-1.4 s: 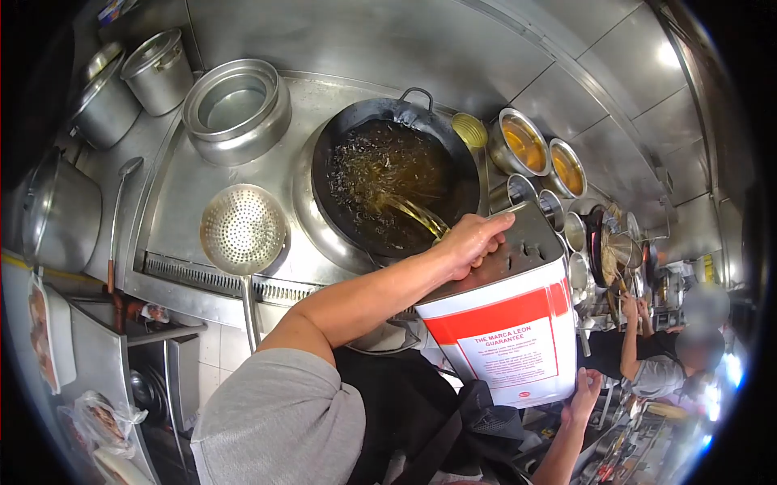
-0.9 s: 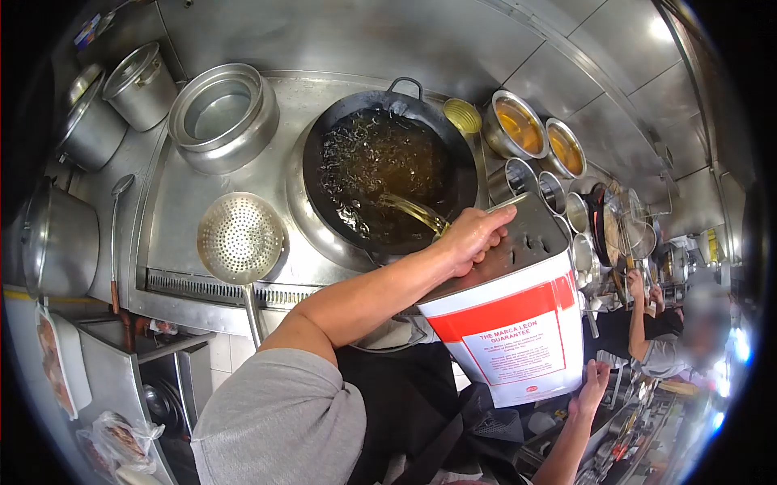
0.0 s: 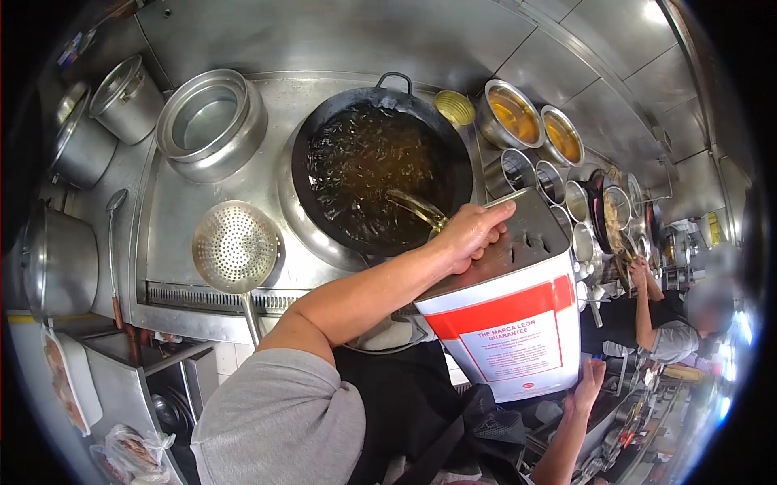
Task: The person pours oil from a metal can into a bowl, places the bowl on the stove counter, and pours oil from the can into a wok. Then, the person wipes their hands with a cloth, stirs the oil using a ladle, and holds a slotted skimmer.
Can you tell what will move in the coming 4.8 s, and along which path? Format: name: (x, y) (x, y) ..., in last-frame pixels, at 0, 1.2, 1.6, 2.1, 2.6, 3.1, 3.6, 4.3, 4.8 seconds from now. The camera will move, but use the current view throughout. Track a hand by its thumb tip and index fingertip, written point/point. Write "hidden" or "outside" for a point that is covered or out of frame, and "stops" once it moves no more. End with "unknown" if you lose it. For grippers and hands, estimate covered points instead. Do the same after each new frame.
red and white metal oil can: (507, 303) (546, 329) (508, 417) (461, 442) (440, 411) (441, 416) (436, 422) stops
left hand: (511, 199)/(503, 227) (673, 397)/(636, 372) outside/(569, 477) (486, 464)/(480, 462) (451, 430)/(449, 427) (451, 435)/(450, 430) (445, 441)/(446, 433) (487, 435)/(485, 429) (425, 371)/(420, 361)
right hand: (588, 358)/(588, 361) (523, 399)/(529, 387) (482, 462)/(477, 463) outside outside outside outside outside outside

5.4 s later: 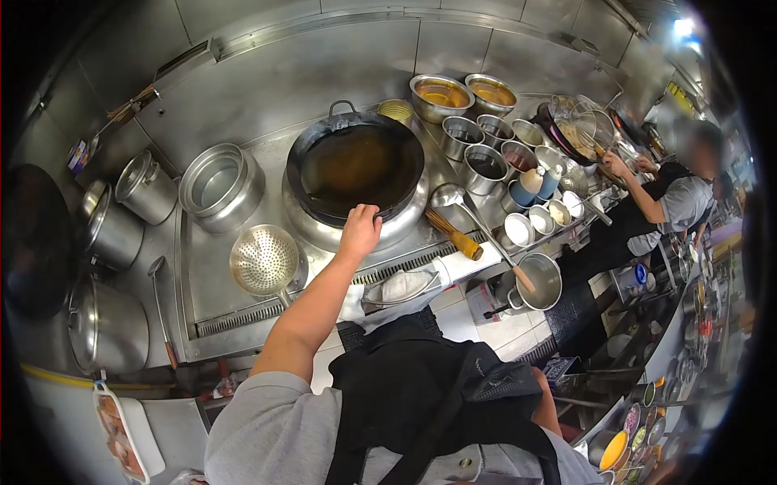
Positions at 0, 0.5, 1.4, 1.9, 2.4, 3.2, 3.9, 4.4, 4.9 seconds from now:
white wiping cloth: (401, 307) (401, 307) (401, 307) (401, 307) (401, 307) (405, 328) (410, 326) (405, 322) (397, 315)
left hand: (380, 216)/(377, 207) (393, 211)/(389, 202) (399, 206)/(393, 205) (383, 229)/(369, 214) (374, 356)/(359, 340) (412, 372)/(416, 366) (424, 322)/(425, 312) (401, 328)/(409, 325) (355, 379)/(352, 373)
right hand: (527, 372)/(524, 366) (542, 336)/(541, 332) (551, 322)/(550, 318) (542, 318)/(539, 315) (539, 303)/(534, 298) (419, 376)/(423, 367) (424, 301)/(414, 308) (403, 348)/(407, 328) (457, 356)/(453, 344)

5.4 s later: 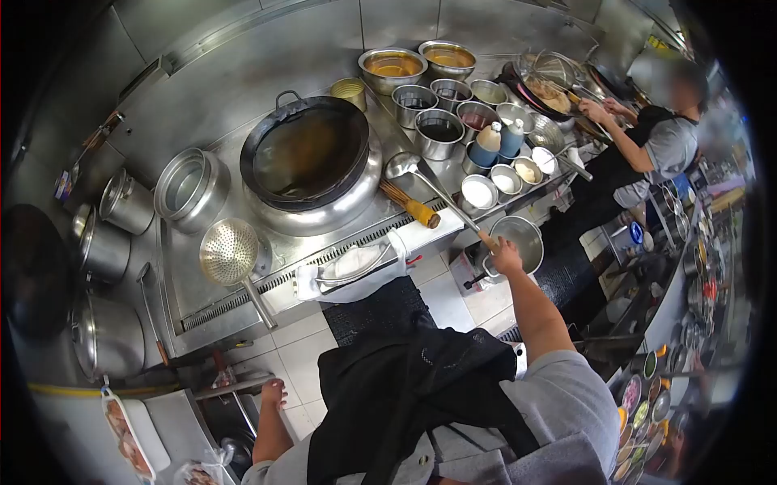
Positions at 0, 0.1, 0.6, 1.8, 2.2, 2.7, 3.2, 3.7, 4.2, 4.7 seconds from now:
steel ladle with wooden handle: (443, 198) (440, 195) (446, 192) (364, 193) (343, 184) (331, 160) (325, 140) (390, 117) (430, 191) (432, 202)
left hand: (285, 381)/(285, 382) (300, 370)/(299, 369) (315, 409)/(315, 407) (290, 418)/(293, 416) (270, 415)/(274, 413) (291, 419)/(295, 417) (294, 395)/(298, 394) (318, 402)/(321, 400) (298, 389)/(302, 388) (297, 383)/(299, 382)
right hand: (493, 254)/(501, 234) (487, 250)/(491, 230) (479, 248)/(482, 239) (430, 238)/(403, 204) (391, 221)/(369, 193) (375, 191)/(357, 168) (370, 164)/(352, 143) (436, 186)/(430, 153) (465, 255)/(464, 227) (457, 259)/(458, 229)

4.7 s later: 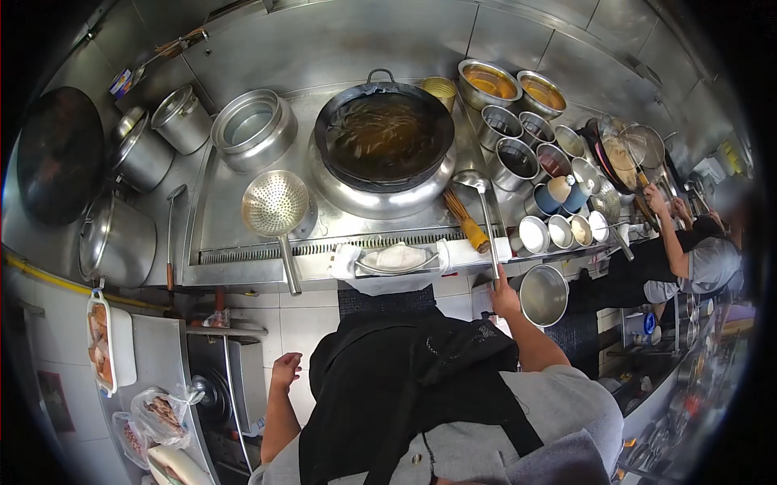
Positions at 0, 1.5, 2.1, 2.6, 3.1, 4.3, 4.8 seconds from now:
left hand: (299, 354)/(300, 354) outside (158, 476)/(170, 470) (325, 340)/(327, 328) (382, 341)/(384, 329) (570, 359)/(591, 340) (570, 379)/(589, 357)
right hand: (493, 291)/(504, 263) (439, 412)/(430, 395) (380, 359)/(368, 348) (508, 312)/(510, 310) (528, 315)/(523, 319) (697, 370)/(651, 294) (641, 424)/(622, 327)

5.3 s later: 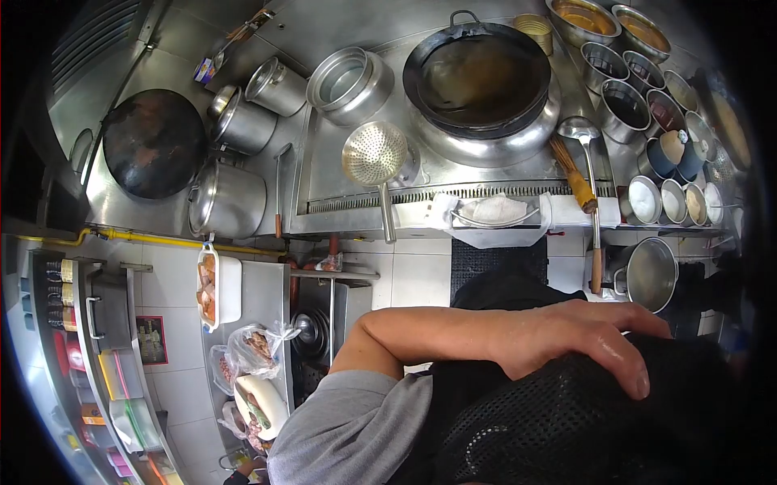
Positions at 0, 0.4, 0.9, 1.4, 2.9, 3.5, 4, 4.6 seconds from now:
left hand: (572, 422)/(616, 400) (565, 415)/(613, 390) (533, 324)/(559, 302) (400, 350)/(420, 305) (377, 279)/(383, 260) (381, 226)/(389, 211) (369, 232)/(382, 225) (365, 246)/(374, 241)
right hand: outside/(656, 379) outside/(654, 377) (660, 367)/(641, 310) (526, 325)/(519, 300) (508, 311)/(509, 305) (543, 313)/(546, 306) (292, 227)/(302, 213) (214, 269)/(205, 245)

